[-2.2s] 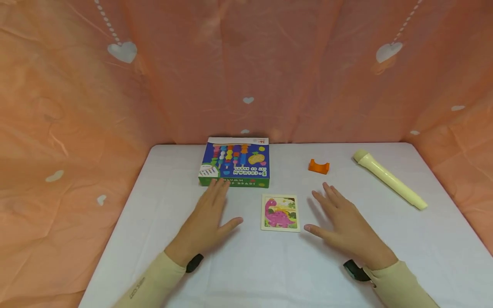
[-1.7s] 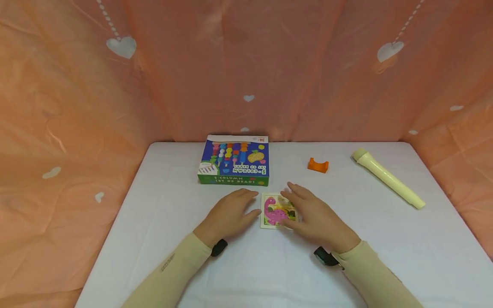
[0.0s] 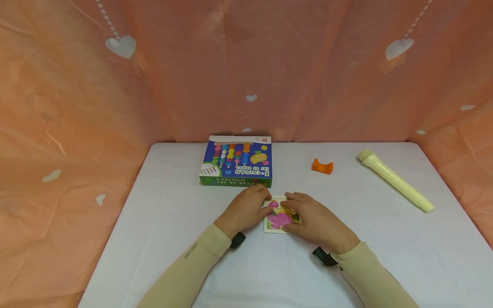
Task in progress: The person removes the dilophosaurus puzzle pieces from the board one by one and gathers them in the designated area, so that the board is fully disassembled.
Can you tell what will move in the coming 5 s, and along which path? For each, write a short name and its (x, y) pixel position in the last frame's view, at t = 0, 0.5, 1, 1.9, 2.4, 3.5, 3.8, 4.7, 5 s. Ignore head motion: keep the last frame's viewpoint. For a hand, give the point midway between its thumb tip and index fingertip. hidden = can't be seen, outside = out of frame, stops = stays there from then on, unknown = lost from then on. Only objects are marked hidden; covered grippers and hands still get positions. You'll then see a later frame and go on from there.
pink dinosaur head puzzle piece: (273, 204) (274, 203) (274, 203) (272, 203) (261, 202) (207, 205) stops
left hand: (270, 204) (270, 205) (270, 204) (270, 199) (257, 196) (202, 200) (201, 200) (263, 203) (279, 205)
right hand: (280, 216) (280, 217) (280, 217) (280, 217) (280, 218) (281, 215) (281, 215) (288, 211) (289, 211)

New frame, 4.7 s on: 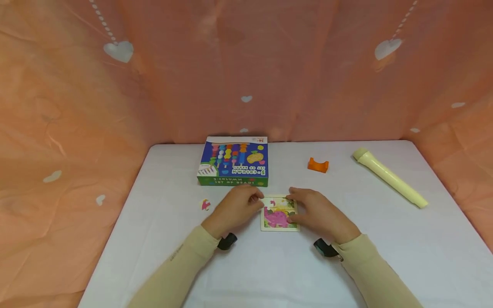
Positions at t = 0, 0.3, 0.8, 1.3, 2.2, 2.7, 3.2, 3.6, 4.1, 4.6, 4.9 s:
left hand: (259, 202) (275, 204) (275, 203) (275, 203) (276, 202) (276, 201) (276, 198) (276, 197) (276, 197) (276, 197) (265, 195)

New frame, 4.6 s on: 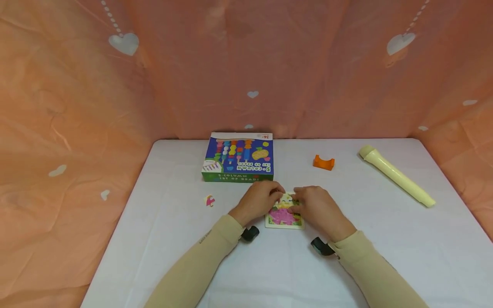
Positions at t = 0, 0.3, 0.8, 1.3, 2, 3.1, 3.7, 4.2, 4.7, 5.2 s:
pale sky puzzle piece: (286, 198) (276, 199) (228, 193) (226, 194) stops
left hand: (281, 194) (270, 192) (223, 189) (221, 190) (263, 200) (293, 201) (293, 201) (292, 199) (292, 195) (287, 193)

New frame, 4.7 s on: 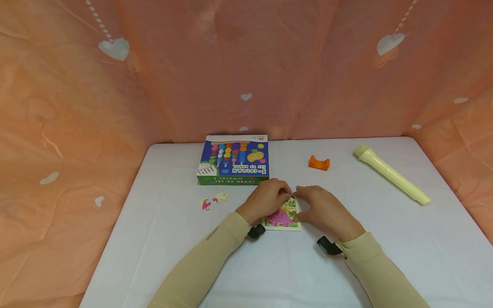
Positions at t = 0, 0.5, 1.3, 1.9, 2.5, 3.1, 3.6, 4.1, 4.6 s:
palm tree puzzle piece: (290, 203) (288, 200) (239, 197) (241, 199) hidden hidden hidden hidden hidden
left hand: (288, 196) (283, 194) (235, 192) (242, 196) (268, 211) (267, 212) (267, 211) (267, 208) (258, 203)
right hand: (291, 207) (292, 207) (291, 207) (291, 207) (282, 214) stops

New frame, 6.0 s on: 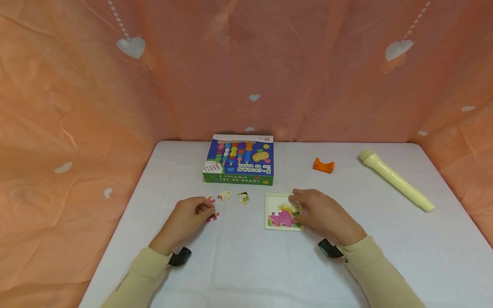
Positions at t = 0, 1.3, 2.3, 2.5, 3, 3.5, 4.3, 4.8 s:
pink and yellow dinosaur back puzzle piece: (284, 211) (284, 211) (285, 212) (285, 212) (284, 212) (272, 207) (225, 212) (226, 212)
left hand: (212, 211) (282, 210) (283, 210) (283, 209) (283, 204) (269, 198) (221, 204) (222, 203)

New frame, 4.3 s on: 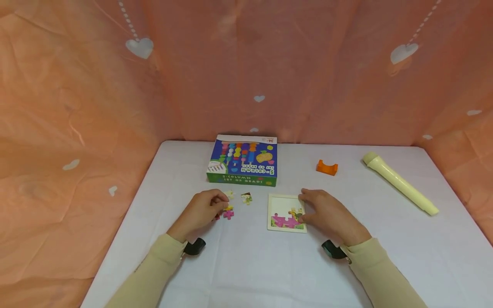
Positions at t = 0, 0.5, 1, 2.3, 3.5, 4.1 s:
left hand: (224, 204) (225, 203) (268, 207) (293, 214) (294, 212) (293, 209)

